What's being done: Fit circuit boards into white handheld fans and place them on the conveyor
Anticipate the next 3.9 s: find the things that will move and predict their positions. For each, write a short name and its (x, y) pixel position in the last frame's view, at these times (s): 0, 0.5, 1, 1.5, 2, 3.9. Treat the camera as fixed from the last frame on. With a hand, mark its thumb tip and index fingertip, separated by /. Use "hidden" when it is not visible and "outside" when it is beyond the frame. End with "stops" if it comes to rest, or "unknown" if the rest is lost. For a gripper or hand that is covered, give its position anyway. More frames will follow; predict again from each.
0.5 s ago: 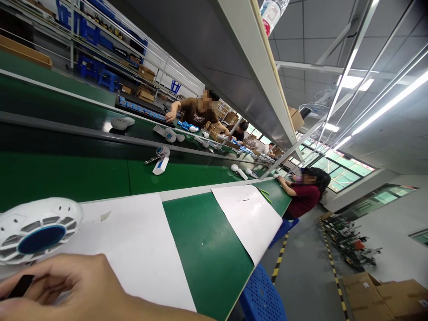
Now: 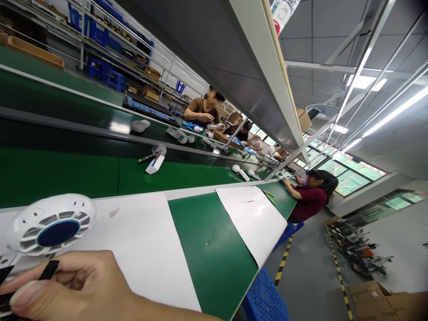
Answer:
white handheld fan with circuit board: hidden (16, 282) (47, 269) (35, 263) (18, 270) (31, 279)

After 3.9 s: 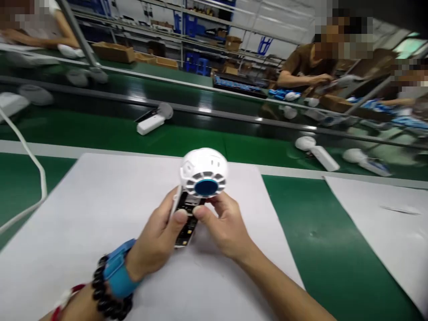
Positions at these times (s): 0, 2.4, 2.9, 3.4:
white handheld fan with circuit board: (197, 194) (11, 185) hidden hidden
left hand: (180, 209)/(189, 195) outside/(58, 160) outside outside

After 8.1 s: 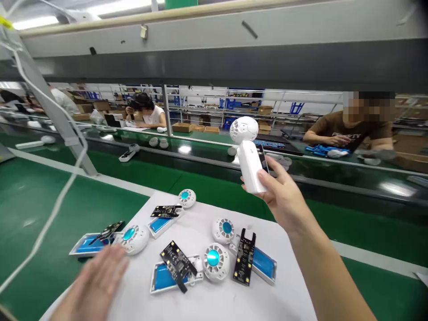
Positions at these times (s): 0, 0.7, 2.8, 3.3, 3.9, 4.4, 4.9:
white handheld fan with circuit board: (249, 155) (243, 154) (278, 174) (246, 175) (224, 175) (207, 172) (207, 172)
white handheld fan with circuit board: (244, 251) (244, 251) (244, 251) (244, 251) (244, 251) (237, 239) (249, 168)
right hand: (256, 167)/(263, 156) (268, 167)/(266, 159) (261, 159)/(261, 164) unknown

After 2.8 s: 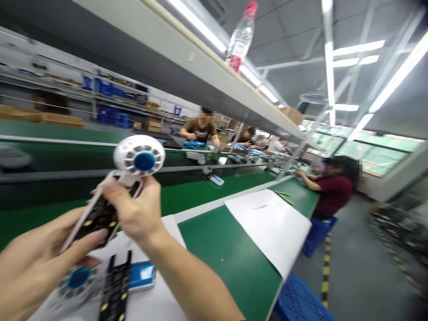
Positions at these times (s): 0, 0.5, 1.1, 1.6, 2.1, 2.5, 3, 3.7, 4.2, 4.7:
white handheld fan with circuit board: (120, 189) (89, 198) (60, 207) outside stops
white handheld fan with circuit board: (110, 281) (110, 281) (110, 281) (104, 285) (85, 190) (65, 196) (9, 192) (43, 216) (17, 211) (53, 198)

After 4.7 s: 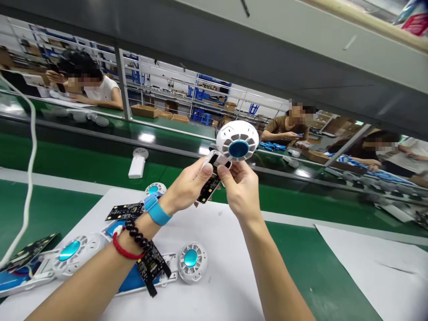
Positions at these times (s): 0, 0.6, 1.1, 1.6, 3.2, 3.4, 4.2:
white handheld fan with circuit board: (226, 159) (235, 168) (194, 156) (182, 149) hidden (135, 173) (135, 173)
white handheld fan with circuit board: hidden hidden (220, 170) hidden (197, 129) (204, 142) (217, 160)
left hand: (216, 166)/(223, 159) (235, 193)/(226, 187) unknown
right hand: (220, 165)/(220, 162) (228, 156)/(226, 161) (194, 170)/(195, 159) (183, 178)/(188, 164) (203, 153)/(204, 149) (218, 149)/(220, 152) (230, 152)/(224, 156)

